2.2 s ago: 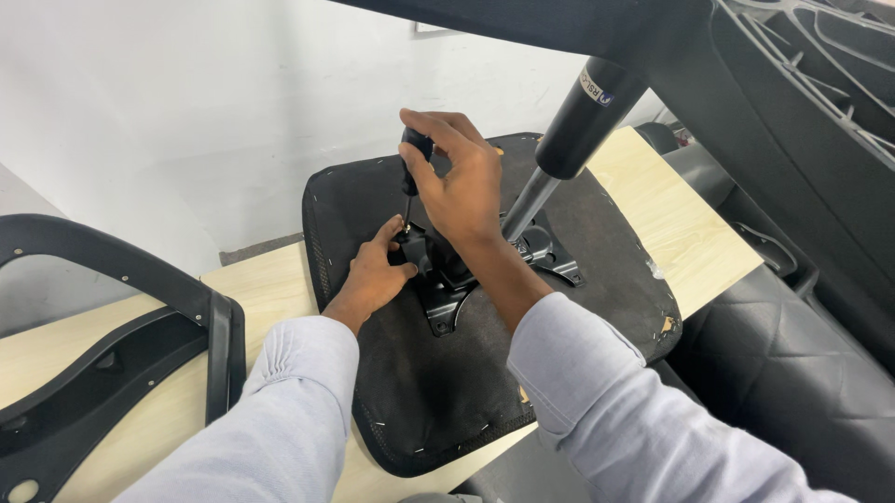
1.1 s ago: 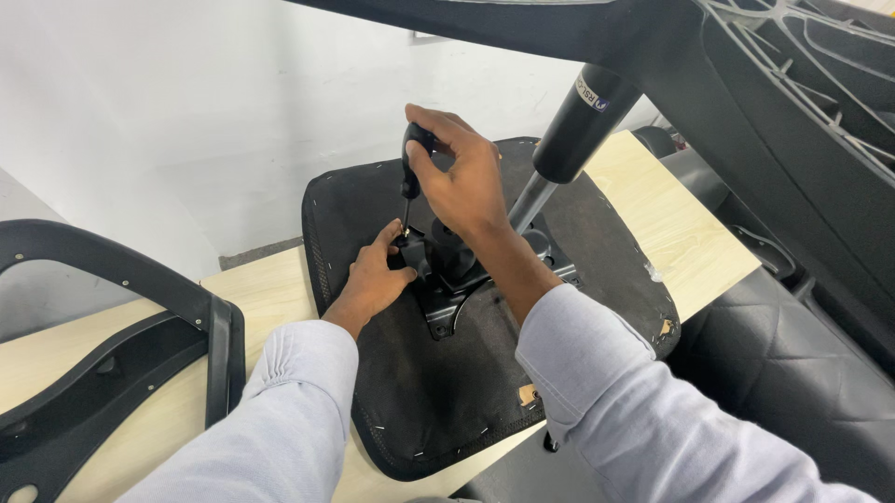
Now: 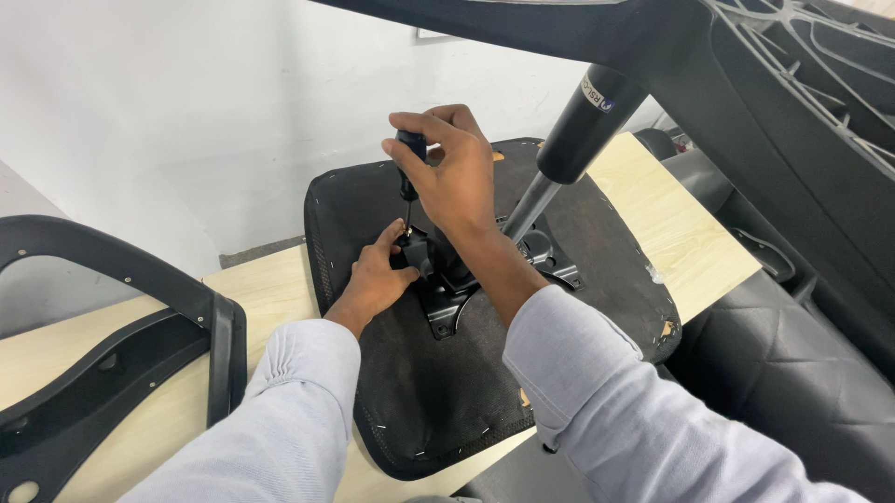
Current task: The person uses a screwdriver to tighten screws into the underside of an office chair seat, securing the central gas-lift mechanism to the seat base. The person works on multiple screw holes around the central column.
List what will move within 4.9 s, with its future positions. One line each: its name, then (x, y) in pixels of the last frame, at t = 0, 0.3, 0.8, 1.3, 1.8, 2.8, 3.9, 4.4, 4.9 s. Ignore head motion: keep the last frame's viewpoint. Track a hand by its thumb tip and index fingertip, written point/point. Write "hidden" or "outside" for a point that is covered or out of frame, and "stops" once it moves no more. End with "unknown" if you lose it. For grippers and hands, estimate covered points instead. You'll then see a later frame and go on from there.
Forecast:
black-handled screwdriver: (410, 175) (416, 170) (418, 169) (402, 170) (418, 170) (411, 175) (419, 169) (428, 166) (414, 172)
right hand: (391, 146)/(394, 120) (412, 138)/(402, 107) (418, 137)/(410, 102) (394, 146)/(388, 109) (412, 136)/(409, 105) (399, 152)/(392, 110) (405, 141)/(405, 110) (430, 139)/(423, 99) (407, 149)/(399, 103)

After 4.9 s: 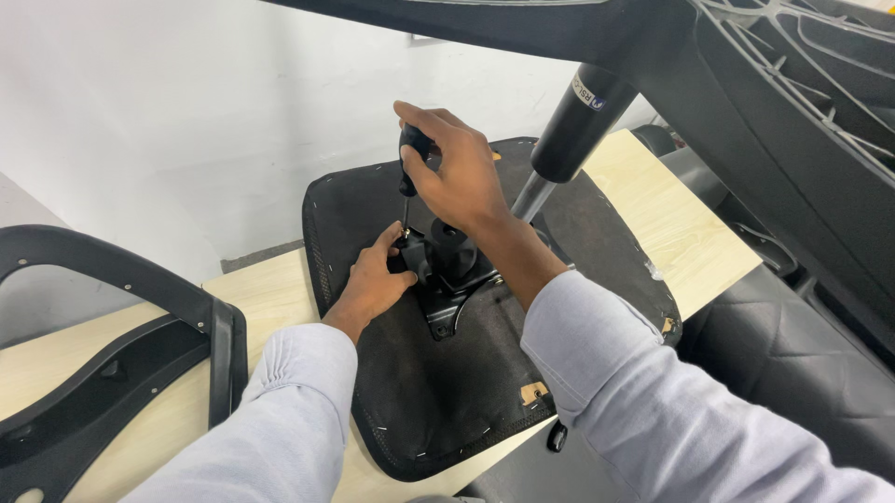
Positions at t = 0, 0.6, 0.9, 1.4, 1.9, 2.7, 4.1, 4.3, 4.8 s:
right hand: (404, 148)/(396, 101) (410, 138)/(413, 106) (420, 131)/(413, 88) (404, 144)/(396, 103) (413, 138)/(415, 105) (398, 148)/(395, 98) (409, 131)/(414, 90) (403, 128)/(404, 98) (408, 142)/(411, 108)

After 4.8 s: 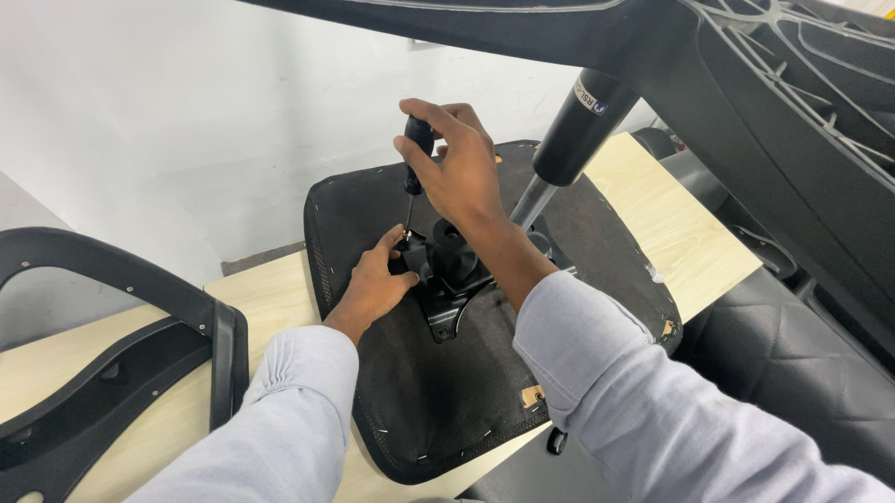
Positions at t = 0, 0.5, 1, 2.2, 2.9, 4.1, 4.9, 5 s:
left hand: (414, 280)/(398, 228) (416, 280)/(398, 229) (417, 282)/(398, 228) (405, 237)/(400, 229) stops
right hand: (406, 144)/(409, 110) (405, 134)/(405, 108) (412, 134)/(412, 98) (394, 136)/(391, 100) (394, 125)/(394, 81) (392, 127)/(393, 95) (412, 120)/(415, 82) (418, 123)/(421, 84)

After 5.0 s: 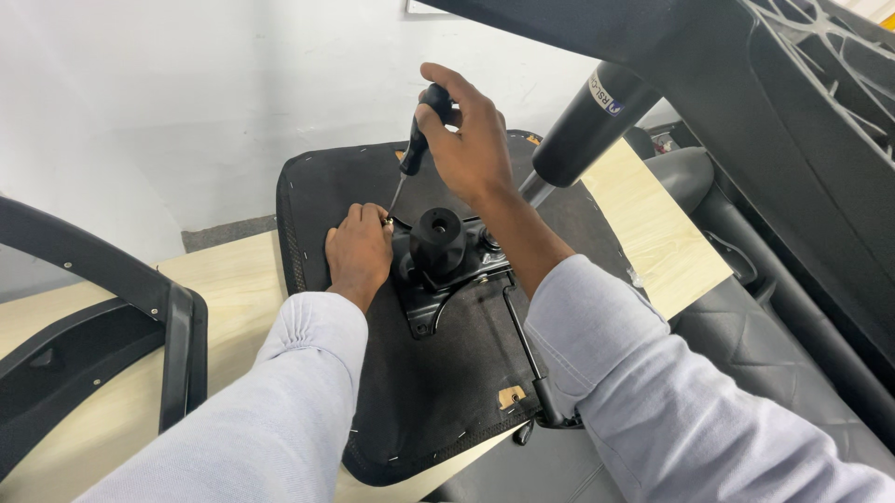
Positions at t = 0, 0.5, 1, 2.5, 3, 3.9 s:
right hand: (419, 108)/(425, 65) (402, 119)/(405, 63) (403, 115)/(405, 60) (405, 112)/(414, 83) (418, 113)/(428, 82) (412, 112)/(415, 66)

